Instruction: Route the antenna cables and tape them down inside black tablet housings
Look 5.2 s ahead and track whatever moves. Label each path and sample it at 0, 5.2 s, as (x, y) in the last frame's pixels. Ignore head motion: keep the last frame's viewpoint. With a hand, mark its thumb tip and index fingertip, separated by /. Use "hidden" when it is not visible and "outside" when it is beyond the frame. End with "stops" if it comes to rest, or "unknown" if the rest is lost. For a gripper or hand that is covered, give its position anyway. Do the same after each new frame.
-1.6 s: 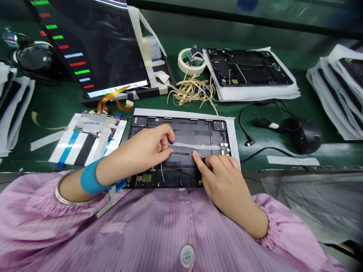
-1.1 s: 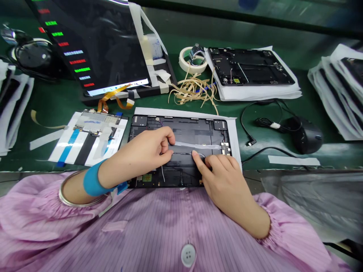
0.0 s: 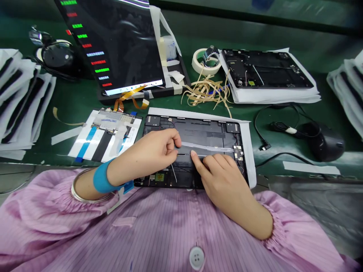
left hand: (174, 152)/(179, 149) (149, 173)/(153, 149)
right hand: (203, 170)/(191, 155) (265, 156)/(252, 142)

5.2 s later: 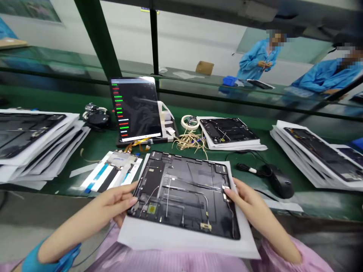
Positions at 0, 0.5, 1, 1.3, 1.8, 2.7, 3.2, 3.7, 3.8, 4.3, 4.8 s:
black tablet housing: (184, 193) (183, 189) (179, 186) stops
white foam sheet: (190, 240) (177, 224) (185, 224) stops
flat black ribbon cable: (196, 184) (178, 176) (203, 170) (220, 189) (221, 193) (235, 203) (203, 189) (196, 183) stops
beige adhesive backing strip: hidden hidden hidden (224, 182) (221, 185) (197, 137) hidden hidden hidden hidden hidden
left hand: (143, 198)/(147, 182) (172, 179)/(172, 174) (205, 161)/(205, 163) (222, 182)/(223, 185) (219, 189)/(219, 187) (191, 136)/(187, 144) (211, 172)/(206, 177) (184, 175)/(183, 179) (183, 175)/(183, 180) (185, 177)/(182, 179) (192, 178)/(184, 178)
right hand: (226, 187)/(220, 178) (184, 180)/(183, 179) (202, 173)/(202, 175) (230, 179)/(224, 180) (224, 191)/(220, 188) (257, 211)/(259, 220) (210, 191)/(205, 188) (213, 190)/(210, 184) (211, 193)/(208, 185) (200, 221)/(183, 213) (207, 202)/(201, 191)

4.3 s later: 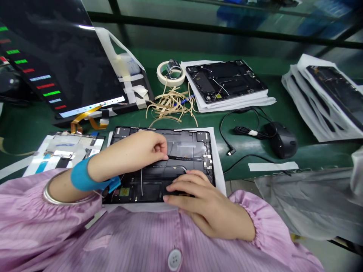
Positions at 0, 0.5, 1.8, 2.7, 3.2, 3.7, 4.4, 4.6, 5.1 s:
flat black ribbon cable: (180, 159) (180, 159) (178, 157) (182, 159) (174, 157) (161, 154) (155, 154) (154, 153) (150, 153)
left hand: (167, 156)/(163, 158) (176, 156)/(166, 156) (170, 153)/(166, 147) (171, 155)/(166, 148) (162, 155)/(160, 147) (151, 151)/(150, 147) (147, 150)/(147, 146) (147, 149)/(148, 146) (141, 149)/(144, 143)
right hand: (185, 206)/(164, 201) (195, 182)/(187, 171) (199, 172)/(187, 158) (201, 171)/(196, 161) (188, 176)/(186, 162) (173, 176)/(170, 158) (165, 176)/(164, 155) (159, 177)/(161, 155) (156, 179)/(157, 154)

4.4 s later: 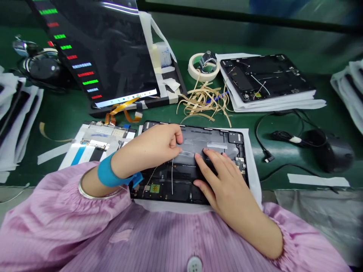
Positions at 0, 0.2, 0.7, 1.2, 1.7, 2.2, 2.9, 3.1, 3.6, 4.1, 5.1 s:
flat black ribbon cable: (188, 154) (186, 154) (182, 153) (221, 163) hidden hidden (218, 178) stops
thin black L-shaped cable: hidden hidden hidden hidden (183, 174) (205, 165) (259, 212) (250, 209) (240, 204) (280, 239) (226, 181)
beige adhesive backing strip: hidden hidden hidden hidden hidden hidden hidden (263, 219) (247, 206) (198, 160) hidden
left hand: (180, 149)/(180, 145) (180, 148)/(180, 145) (173, 148)/(176, 141) (174, 146)/(178, 139) (177, 184)/(175, 176) (200, 180)/(203, 172) (264, 222)/(265, 224) (259, 231)/(268, 229) (247, 222)/(258, 227) (185, 147)/(187, 152) (230, 185)/(242, 187)
right hand: (197, 179)/(196, 157) (191, 179)/(192, 155) (185, 180)/(188, 154) (172, 180)/(177, 152) (190, 180)/(191, 175) (207, 176)/(211, 180) (271, 225)/(266, 223) (264, 221)/(259, 217) (251, 217)/(247, 216) (305, 253)/(315, 265) (237, 191)/(235, 187)

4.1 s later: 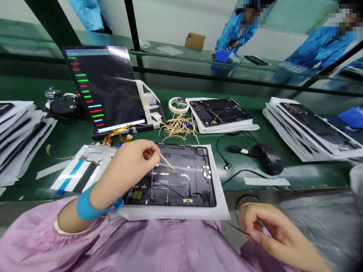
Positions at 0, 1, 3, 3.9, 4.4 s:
thin black L-shaped cable: (237, 228) (192, 181) (179, 174) (178, 176) (177, 178)
left hand: (158, 153)/(160, 157) (187, 176)/(195, 178) unknown
right hand: (246, 229)/(253, 237) (198, 186)/(196, 183) (190, 186)/(194, 190) stops

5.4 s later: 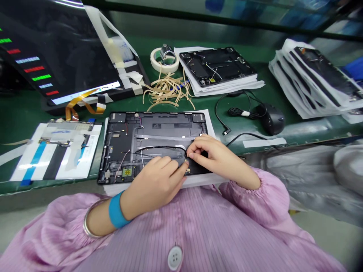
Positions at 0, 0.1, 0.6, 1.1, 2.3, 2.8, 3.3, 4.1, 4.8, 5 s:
left hand: (185, 179)/(188, 164) (185, 179)/(188, 164) (186, 177)/(189, 165) (186, 177)/(189, 165) (184, 177)/(189, 167) (181, 180)/(189, 171) (186, 184)/(188, 170) (151, 154)/(145, 157) (174, 147)/(171, 147) (174, 145)/(171, 148)
right hand: (191, 153)/(191, 158) (191, 153)/(190, 158) (190, 147)/(189, 150) (187, 149)/(187, 149) (187, 147)/(188, 149) (189, 151)/(189, 151) (190, 154)/(189, 153) (190, 147)/(189, 149) (189, 150)/(189, 150) (189, 156)/(188, 152)

